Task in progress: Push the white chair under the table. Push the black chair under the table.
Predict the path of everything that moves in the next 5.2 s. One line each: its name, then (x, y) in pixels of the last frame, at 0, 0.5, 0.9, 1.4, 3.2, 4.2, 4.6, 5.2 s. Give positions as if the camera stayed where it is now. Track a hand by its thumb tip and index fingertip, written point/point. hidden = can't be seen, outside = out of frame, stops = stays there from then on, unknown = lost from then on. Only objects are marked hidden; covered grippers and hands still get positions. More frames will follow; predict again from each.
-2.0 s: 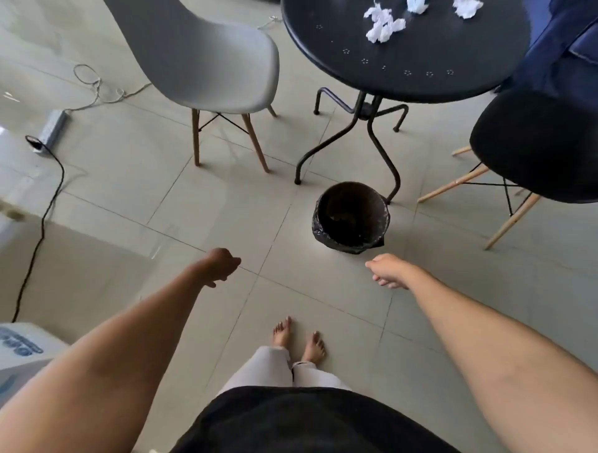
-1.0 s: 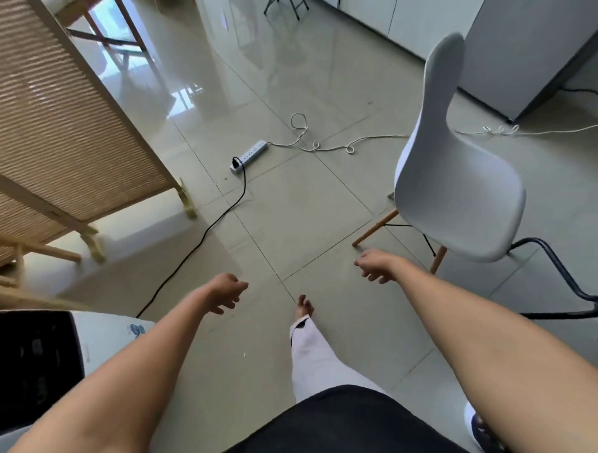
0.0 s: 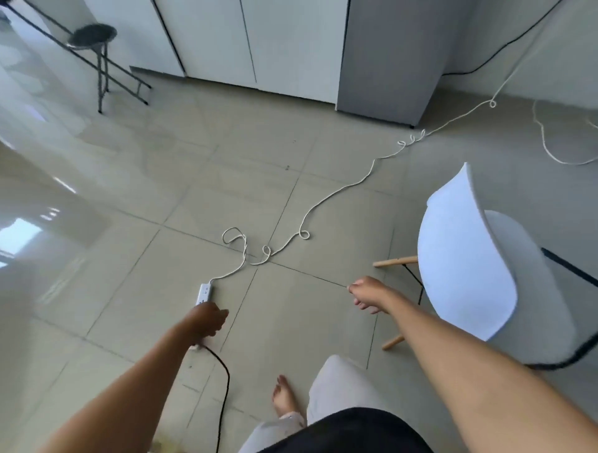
white chair: (481, 271) (481, 271) (481, 271) (481, 271) (514, 277) (551, 278) (562, 283) (562, 283)
left hand: (224, 312)/(221, 324) (302, 210)/(294, 214) (358, 192)/(351, 193) (491, 140)/(475, 153) unknown
right hand: (350, 287)/(347, 292) (397, 254)/(390, 259) (418, 272)/(404, 275) (558, 283)/(550, 286) (573, 267)/(570, 271) outside (559, 249)/(556, 234) (359, 387)/(360, 386)

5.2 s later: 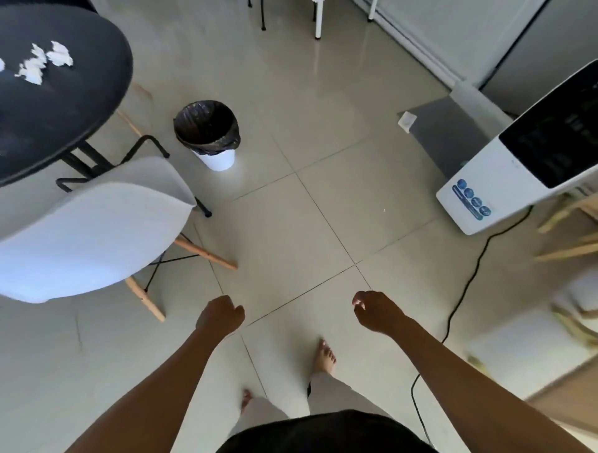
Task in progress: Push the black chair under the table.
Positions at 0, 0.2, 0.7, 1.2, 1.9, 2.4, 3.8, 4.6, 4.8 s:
black chair with wooden legs: (75, 15) (75, 15) (75, 15) (75, 15) (75, 15) (75, 15) (75, 15) (75, 15) (40, 24)
left hand: (237, 305)/(231, 312) (270, 279)/(262, 285) (312, 172)/(303, 177) (311, 75)/(306, 86) outside outside outside outside outside
right hand: (359, 305)/(353, 303) (389, 285)/(381, 283) (405, 183)/(399, 188) (388, 65)/(386, 76) outside outside outside outside outside

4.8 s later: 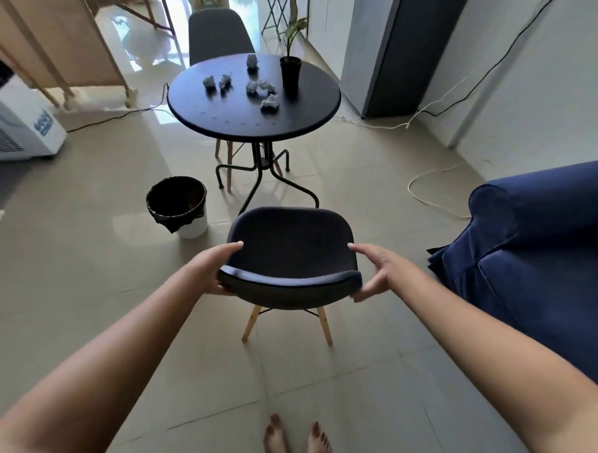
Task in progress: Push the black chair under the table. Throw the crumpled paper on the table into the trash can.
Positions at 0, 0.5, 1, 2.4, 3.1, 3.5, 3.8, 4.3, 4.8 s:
black chair with wooden legs: (292, 262) (291, 264) (291, 243) (281, 203) (287, 194) stops
left hand: (246, 246)/(238, 263) (247, 271)/(248, 266) (258, 227)/(257, 221) (250, 165)/(251, 181) (257, 286)/(259, 302) (236, 408)/(222, 425) outside outside outside
right hand: (341, 249)/(358, 270) (333, 274)/(335, 273) (345, 219)/(344, 216) (337, 162)/(335, 166) (354, 278)/(346, 275) (344, 379)/(338, 368) (289, 396)/(292, 383) (127, 359)/(141, 354) (58, 247)/(72, 250)

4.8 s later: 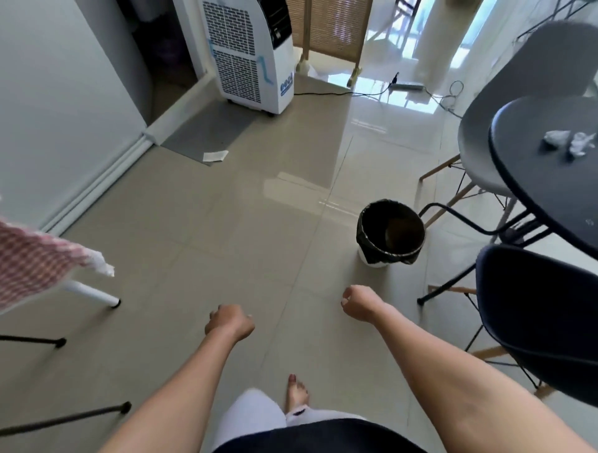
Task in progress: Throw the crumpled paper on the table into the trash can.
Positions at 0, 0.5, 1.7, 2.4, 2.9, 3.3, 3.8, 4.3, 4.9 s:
round crumpled paper ball: outside outside outside outside outside outside (546, 126) (442, 158) (410, 210)
bunch of crumpled paper scraps: (570, 142) (570, 142) (570, 142) (570, 142) (570, 142) (569, 150) (495, 160) (379, 184) (384, 233)
left hand: (245, 315)/(233, 317) (256, 176)/(247, 181) (418, 81)/(414, 84) (568, 87)/(568, 93) outside outside (542, 125)/(543, 133) (442, 155)/(437, 165) (409, 209)/(408, 218)
right hand: (345, 300)/(347, 302) (335, 175)/(335, 182) (438, 113)/(438, 122) (556, 120)/outside (559, 138)/(592, 135) (560, 140)/(568, 146) (504, 140)/(493, 144) (396, 173)/(396, 178) (376, 220)/(373, 225)

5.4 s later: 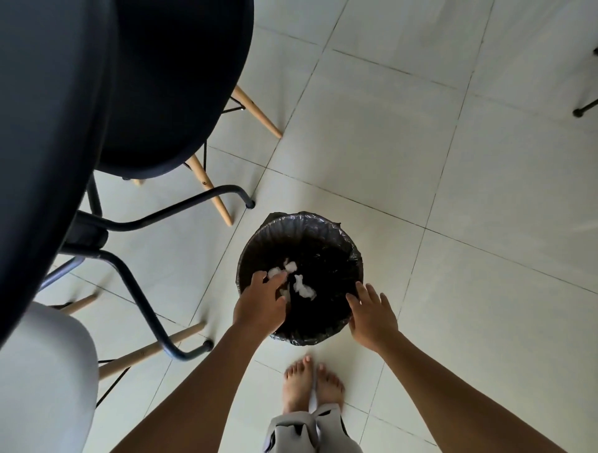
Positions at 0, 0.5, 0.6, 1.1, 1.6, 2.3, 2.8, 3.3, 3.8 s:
long crumpled paper: outside outside outside outside outside outside (217, 122) (302, 300) (297, 296)
small crumpled paper: outside outside outside outside outside outside (335, 83) (344, 265) (293, 267)
left hand: (282, 293)/(282, 269) (278, 292)/(274, 250) (273, 260)/(267, 217) unknown
right hand: (350, 314)/(349, 286) (388, 279)/(383, 234) (400, 235)/(393, 184) outside outside outside (387, 64)/(337, 73) (365, 281)/(337, 266) (363, 300)/(348, 280)

